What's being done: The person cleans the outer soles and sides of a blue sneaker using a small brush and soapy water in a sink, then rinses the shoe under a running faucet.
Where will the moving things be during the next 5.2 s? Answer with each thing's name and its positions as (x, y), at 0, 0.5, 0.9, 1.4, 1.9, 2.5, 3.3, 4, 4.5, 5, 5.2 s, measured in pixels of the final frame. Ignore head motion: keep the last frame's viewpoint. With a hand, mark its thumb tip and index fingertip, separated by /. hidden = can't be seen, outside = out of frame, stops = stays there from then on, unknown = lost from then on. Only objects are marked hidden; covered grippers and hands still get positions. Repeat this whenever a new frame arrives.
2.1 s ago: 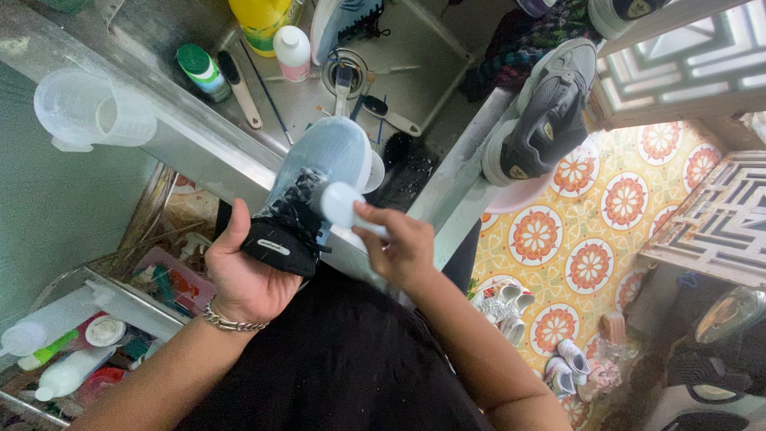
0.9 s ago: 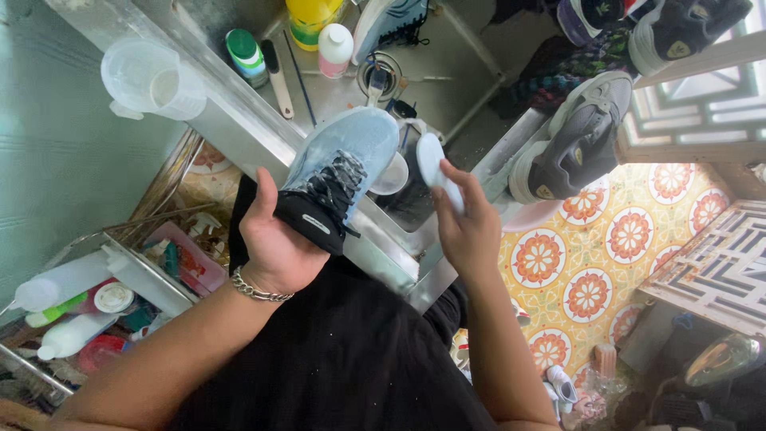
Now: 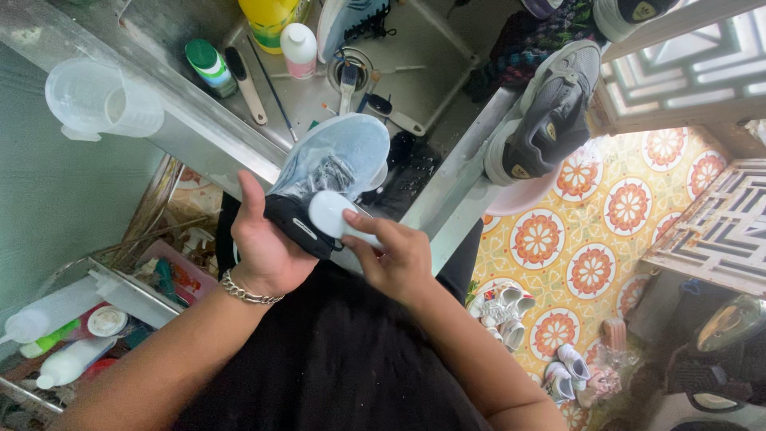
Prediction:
light blue sneaker with black laces: (329, 177) (325, 181) (323, 174) (317, 189) (308, 204) (313, 206) (313, 206) (309, 203) (310, 203) (307, 204) (314, 204)
round-headed white scrub brush: (339, 217) (396, 153) (346, 193) (385, 160) (423, 171) (427, 178) (425, 182) (401, 193) (429, 183) (426, 177) (410, 185)
left hand: (234, 171)/(331, 162) (255, 172)/(329, 163) (258, 168)/(325, 160) (279, 180)/(336, 171) (332, 238)/(348, 209) (356, 251)/(355, 210) (351, 254)/(353, 209) (352, 246)/(350, 229) (345, 249)/(347, 207) (316, 236)/(327, 203) (301, 224)/(323, 198)
right hand: (350, 243)/(353, 221) (394, 171)/(408, 157) (356, 223)/(360, 201) (384, 184)/(395, 165) (415, 186)/(426, 170) (421, 195)/(431, 180) (417, 202)/(426, 185) (394, 221)/(406, 203) (424, 207)/(433, 194) (417, 198)/(428, 183) (403, 207)/(412, 191)

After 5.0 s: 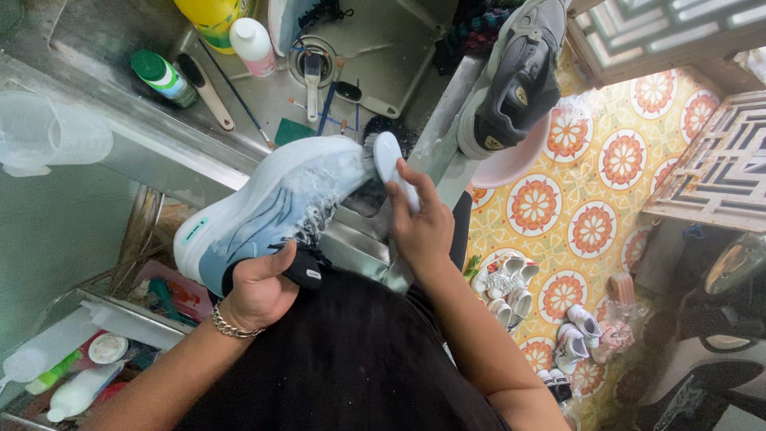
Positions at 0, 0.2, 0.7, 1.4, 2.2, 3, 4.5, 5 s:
light blue sneaker with black laces: (275, 211) (281, 210) (285, 195) (271, 183) (336, 35) (332, 69) (342, 82) (336, 44)
round-headed white scrub brush: (391, 165) (377, 176) (353, 178) (381, 135) (367, 165) stops
left hand: (288, 243)/(296, 206) (268, 233)/(290, 202) (220, 210)/(272, 195) (195, 203)/(254, 184) (307, 46)/(336, 52) outside outside outside
right hand: (390, 187)/(400, 170) (377, 198)/(383, 180) (352, 200)/(362, 185) (366, 165)/(375, 146) (358, 25)/(346, 25) (337, 25)/(335, 35) (327, 43)/(353, 22) (330, 13)/(354, 5)

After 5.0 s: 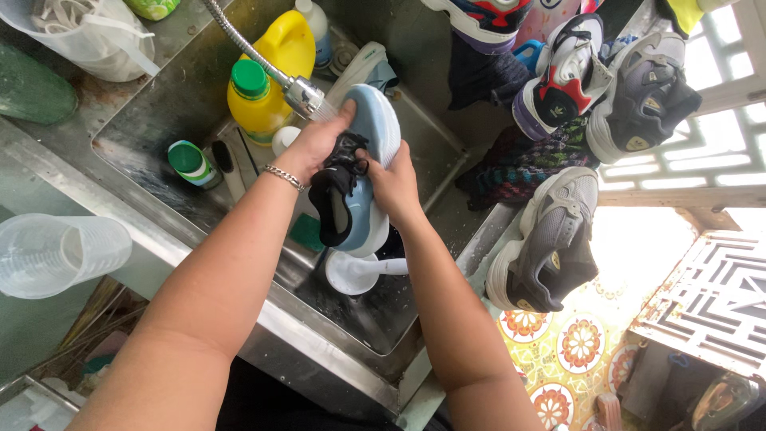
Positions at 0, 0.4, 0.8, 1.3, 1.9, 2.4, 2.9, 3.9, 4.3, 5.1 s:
light blue sneaker with black laces: (359, 174) (358, 158) (368, 137) (359, 150) (353, 146) (360, 151) (389, 124) (381, 153) (377, 161) (345, 192)
left hand: (348, 104)/(360, 122) (345, 110)/(350, 109) (350, 105)/(364, 120) (353, 123)/(359, 129) (323, 110)/(332, 119) (337, 136)/(352, 140) (345, 108)/(348, 114) (377, 125)/(376, 132) (374, 141)/(378, 144) (310, 154)/(303, 152)
right hand: (359, 152)/(382, 143) (361, 152)/(383, 133) (366, 135)/(390, 118) (353, 155)/(374, 131) (347, 154)/(383, 106) (347, 159)/(383, 108) (378, 130)/(430, 99) (404, 129)/(395, 135) (397, 140)/(390, 142) (359, 173)/(353, 173)

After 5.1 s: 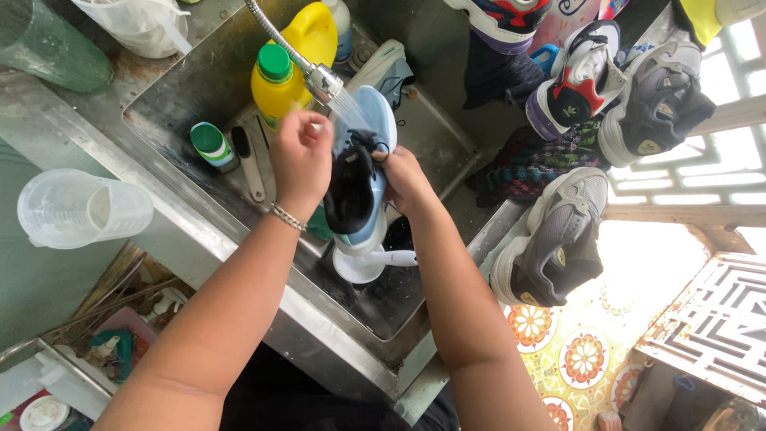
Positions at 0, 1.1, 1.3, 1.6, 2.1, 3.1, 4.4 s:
light blue sneaker with black laces: (360, 170) (361, 170) (363, 158) (368, 132) (382, 112) (408, 106) (365, 186)
left hand: (331, 124)/(324, 123) (357, 115)/(354, 105) (360, 111)/(357, 100) (362, 96)/(361, 93) (352, 111)/(365, 118) (359, 118)/(365, 116) (368, 115)/(359, 115)
right hand: (375, 152)/(369, 153) (366, 161)/(363, 146) (370, 156)/(368, 140) (377, 141)/(385, 118) (380, 116)/(408, 99) (414, 102)/(441, 85) (360, 161)/(370, 160)

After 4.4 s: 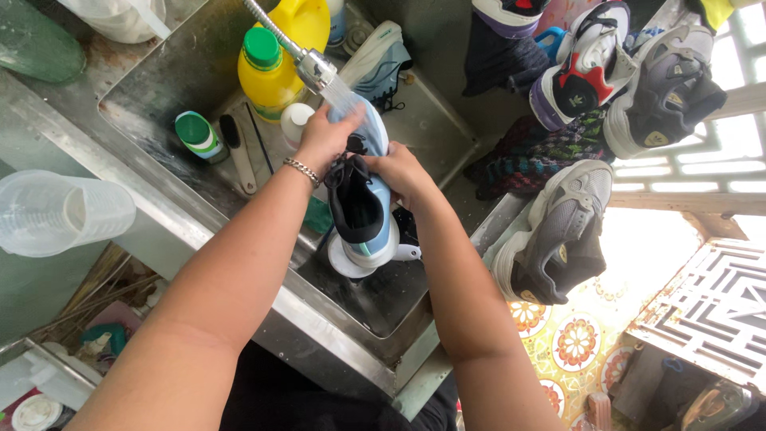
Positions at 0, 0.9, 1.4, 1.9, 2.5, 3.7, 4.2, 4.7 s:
light blue sneaker with black laces: (361, 186) (401, 95) (368, 160) (491, 278) (561, 303) hidden hidden hidden
light blue sneaker with black laces: (377, 62) (377, 62) (377, 62) (377, 62) (377, 62) (396, 254) (443, 217) (432, 220)
left hand: (363, 109)/(353, 108) (354, 136)/(363, 124) (367, 116)/(386, 114) (413, 185)/(436, 165) (362, 160)/(358, 120) (357, 225)/(343, 265) unknown
right hand: (355, 160)/(366, 158) (397, 96)/(421, 95) (356, 197)/(391, 155) (476, 396)/(541, 313) (566, 314)/(571, 309) (378, 279)/(413, 249) (417, 222)/(466, 210) (439, 219)/(465, 204)

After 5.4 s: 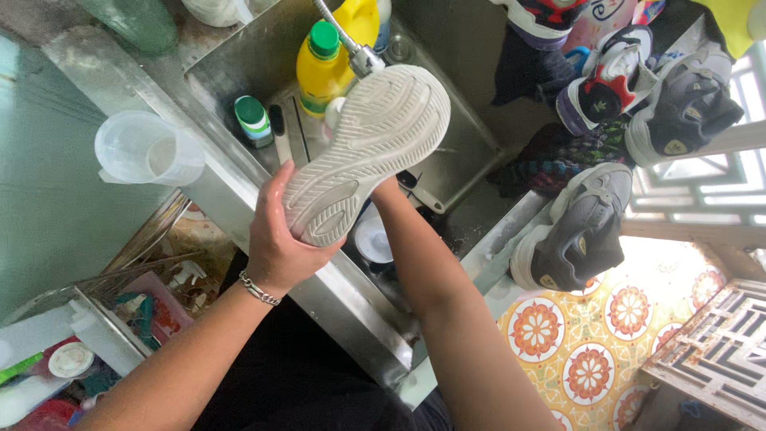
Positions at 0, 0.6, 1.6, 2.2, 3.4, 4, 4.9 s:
light blue sneaker with black laces: (365, 150) (362, 135) (371, 254) (391, 283) (389, 278) stops
white brush with blue bristles: (382, 199) (388, 219) (435, 275) (396, 303) (413, 280) (398, 303) (371, 329)
left hand: (342, 228)/(286, 163) (338, 217)/(282, 172) (352, 337)/(311, 286) (383, 372)/(377, 314) (377, 356)/(364, 312) (388, 353)/(379, 306) (392, 353)/(386, 302)
right hand: (344, 150)/(344, 131) (401, 233)/(405, 228) (435, 348)/(445, 308) (397, 364)/(410, 340) (404, 338)/(418, 316) (399, 364)/(409, 339) (387, 382)/(398, 359)

